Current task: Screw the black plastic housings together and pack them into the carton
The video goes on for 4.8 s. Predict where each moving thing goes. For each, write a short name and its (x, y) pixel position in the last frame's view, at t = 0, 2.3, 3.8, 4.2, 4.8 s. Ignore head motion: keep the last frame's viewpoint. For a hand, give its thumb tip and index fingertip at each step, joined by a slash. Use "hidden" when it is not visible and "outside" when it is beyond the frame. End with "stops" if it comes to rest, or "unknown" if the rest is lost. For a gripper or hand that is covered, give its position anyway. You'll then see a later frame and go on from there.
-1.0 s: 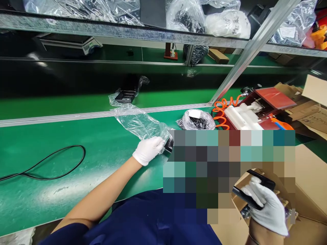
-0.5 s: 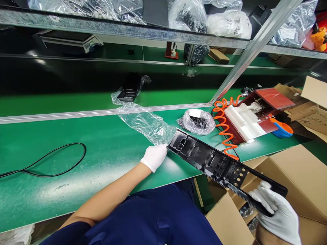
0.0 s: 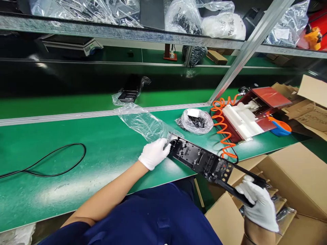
long black plastic housing: (212, 167) hidden (170, 131) (164, 137) (160, 136)
clear plastic sleeve bag: (144, 124) (154, 124) (167, 127) (164, 137) (166, 143)
left hand: (168, 144)/(165, 145) (176, 146)/(173, 149) (187, 167)/(179, 173) (184, 174)/(181, 178) (151, 140)/(149, 135)

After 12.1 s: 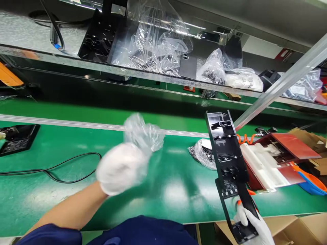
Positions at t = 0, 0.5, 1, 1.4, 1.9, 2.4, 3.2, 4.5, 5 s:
long black plastic housing: (230, 170) (212, 177) (191, 186) (191, 185) (185, 182) (181, 178) (190, 183) (183, 173) (161, 162)
clear plastic sleeve bag: hidden (169, 170) (183, 176) stops

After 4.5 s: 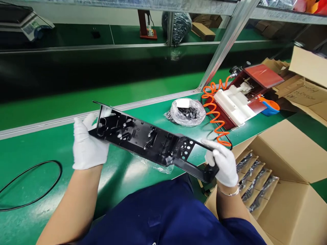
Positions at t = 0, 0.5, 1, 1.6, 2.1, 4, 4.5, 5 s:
long black plastic housing: (156, 144) (132, 141) (127, 143) (132, 144) (123, 146) (124, 154) (145, 158) (149, 155)
small black plastic insert: hidden hidden hidden hidden (174, 123) (187, 143) (119, 114) (127, 109)
left hand: (73, 117)/(101, 112) (99, 116)/(122, 110) (87, 120)/(117, 109) (90, 121)/(120, 109) (75, 128)/(114, 111) (73, 133)/(117, 115) (112, 125)/(135, 118) (121, 122)/(134, 117)
right hand: (208, 151)/(198, 143) (182, 137)/(180, 132) (189, 113)/(191, 113) (195, 111)/(193, 110) (176, 124)/(173, 124) (186, 143)/(186, 146) (115, 109)/(134, 111) (126, 106)/(132, 99)

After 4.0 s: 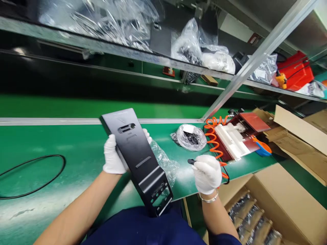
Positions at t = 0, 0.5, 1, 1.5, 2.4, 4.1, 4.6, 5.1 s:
long black plastic housing: (139, 161) (155, 169) (156, 167) (157, 166) (150, 166) (261, 185) (263, 183) (265, 181)
small black plastic insert: (192, 162) (150, 127) (149, 124) (148, 130) (139, 127) (245, 152) (245, 151) (245, 149)
left hand: (113, 134)/(141, 127) (138, 134)/(155, 133) (141, 133)/(152, 132) (143, 135)/(152, 133) (126, 131)/(154, 128) (185, 169)/(185, 163) (184, 169)/(184, 164) (183, 171)/(185, 166)
right hand: (191, 162)/(191, 165) (151, 124)/(158, 127) (151, 122)/(155, 118) (146, 123)/(146, 120) (182, 145)/(174, 138) (294, 221)/(295, 228) unknown

